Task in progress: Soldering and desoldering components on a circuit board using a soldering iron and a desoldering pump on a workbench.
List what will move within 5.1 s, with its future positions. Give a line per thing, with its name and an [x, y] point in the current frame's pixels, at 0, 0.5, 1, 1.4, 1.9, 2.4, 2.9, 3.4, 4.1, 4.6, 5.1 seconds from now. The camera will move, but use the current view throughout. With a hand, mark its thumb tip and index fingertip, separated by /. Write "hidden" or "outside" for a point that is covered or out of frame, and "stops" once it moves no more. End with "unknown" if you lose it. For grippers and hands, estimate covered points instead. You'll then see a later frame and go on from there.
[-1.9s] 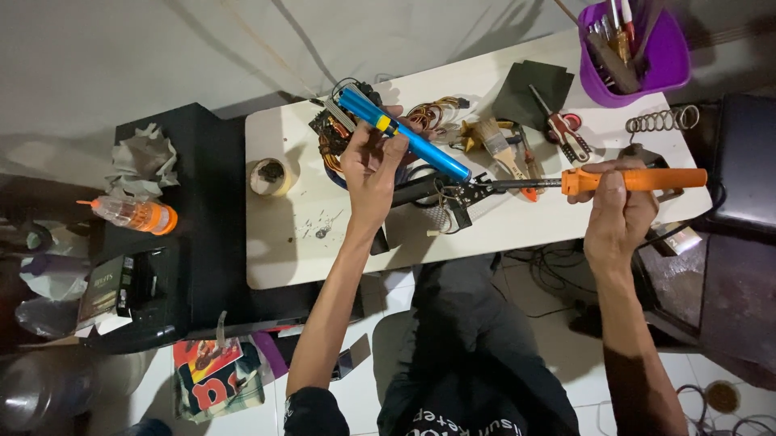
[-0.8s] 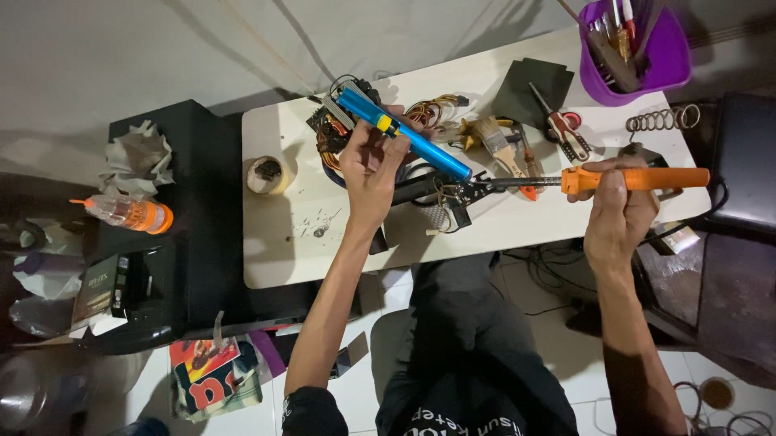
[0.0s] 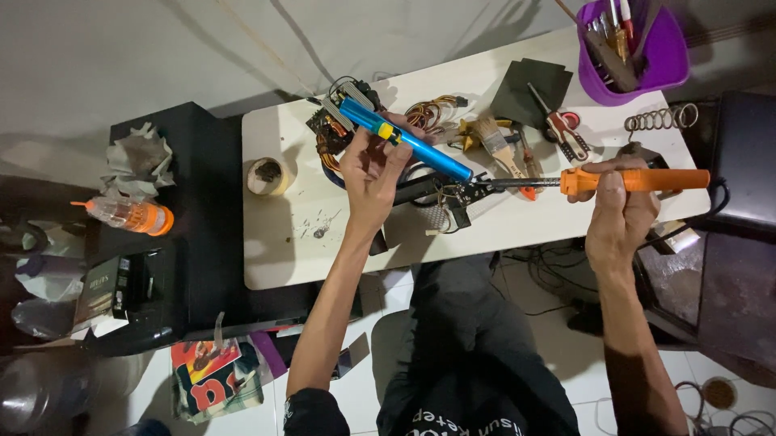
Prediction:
blue desoldering pump: [406, 140] [407, 144] [278, 148] [224, 199] [223, 202] [232, 184] [361, 126] [409, 131] stops
orange soldering iron: [595, 180] [595, 181] [625, 185] [615, 189] [614, 175] [614, 179] [614, 182] [604, 182] [597, 181] stops
left hand: [407, 144]/[403, 121] [401, 145]/[400, 120] [252, 139]/[260, 110] [154, 192]/[223, 216] [202, 191]/[216, 215] [209, 170]/[214, 157] [344, 114]/[354, 99] [406, 128]/[404, 109] [407, 131]/[404, 111] stops
right hand: [613, 173]/[595, 177] [614, 175]/[599, 175] [649, 181]/[634, 181] [639, 180]/[618, 183] [613, 198]/[610, 186] [637, 176]/[628, 188] [635, 173]/[616, 175] [622, 174]/[604, 173] [619, 174]/[599, 177] [616, 173]/[594, 171] [617, 172]/[600, 174]

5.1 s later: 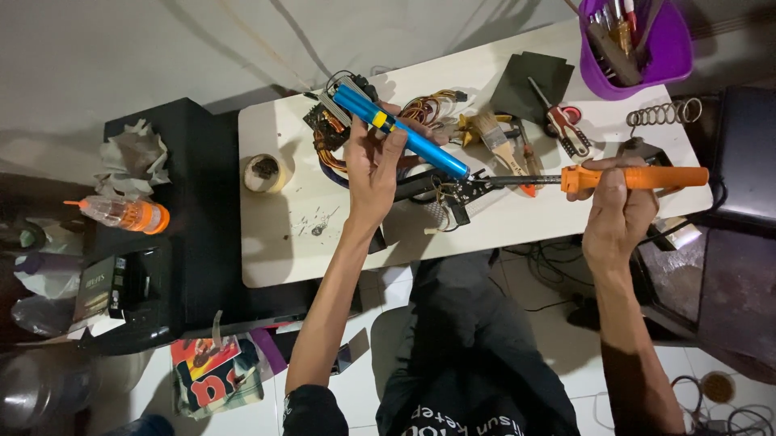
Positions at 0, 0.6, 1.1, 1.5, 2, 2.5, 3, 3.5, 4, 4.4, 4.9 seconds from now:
blue desoldering pump: [401, 133] [397, 132] [398, 133] [399, 134] [402, 135] [401, 137] [402, 139] [283, 139] [221, 203] [220, 206] [212, 203]
orange soldering iron: [594, 178] [596, 178] [594, 176] [594, 176] [594, 177] [593, 175] [599, 176] [627, 183] [614, 182] [621, 181] [620, 175]
left hand: [402, 133]/[400, 113] [396, 132]/[395, 113] [398, 133]/[396, 112] [400, 134]/[398, 114] [403, 136]/[401, 116] [401, 140]/[400, 117] [398, 140]/[402, 122] [268, 129]/[266, 97] [156, 202]/[226, 221] [187, 191]/[216, 194] [174, 195]/[200, 194]
right hand: [615, 171]/[598, 172] [618, 168]/[598, 169] [616, 168]/[599, 171] [616, 168]/[593, 169] [617, 169]/[600, 172] [615, 165]/[594, 169] [620, 170]/[598, 206] [654, 173]/[637, 172] [640, 174]/[617, 179] [652, 164]/[638, 180] [617, 181]/[619, 168]

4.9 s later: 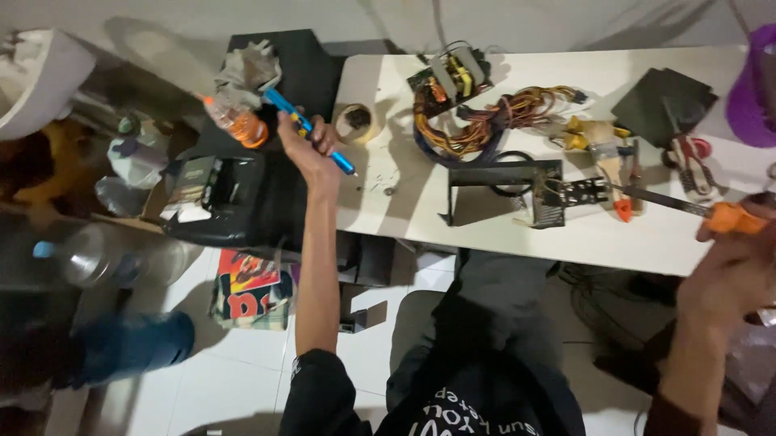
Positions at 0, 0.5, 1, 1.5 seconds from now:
blue desoldering pump: [310, 132] [439, 73] [540, 92] [540, 95]
orange soldering iron: [744, 220] [734, 217] [730, 218] [726, 214]
left hand: [281, 114]/[303, 120] [430, 62]/[447, 39] [536, 88]/[546, 65] [537, 94]/[543, 69]
right hand: [738, 226]/[748, 212] [768, 213]/[740, 212] [763, 217]/[723, 240] [759, 212]/[719, 215]

